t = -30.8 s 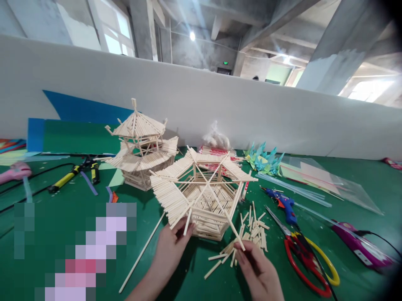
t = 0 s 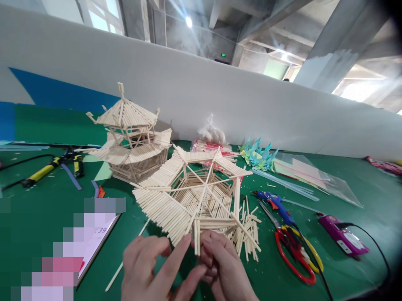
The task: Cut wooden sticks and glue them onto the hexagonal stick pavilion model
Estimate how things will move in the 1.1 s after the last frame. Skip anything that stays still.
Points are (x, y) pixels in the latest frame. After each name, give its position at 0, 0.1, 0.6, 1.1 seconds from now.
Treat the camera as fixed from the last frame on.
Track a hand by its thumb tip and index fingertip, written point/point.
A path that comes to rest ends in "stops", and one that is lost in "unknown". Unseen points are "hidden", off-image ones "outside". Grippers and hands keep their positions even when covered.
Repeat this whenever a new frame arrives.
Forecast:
left hand: (189, 259)/(187, 238) (191, 256)/(191, 232) (193, 248)/(203, 225) (192, 247)/(202, 225)
right hand: (203, 236)/(204, 250) (204, 235)/(205, 248) (204, 228)/(203, 242) (204, 229)/(202, 241)

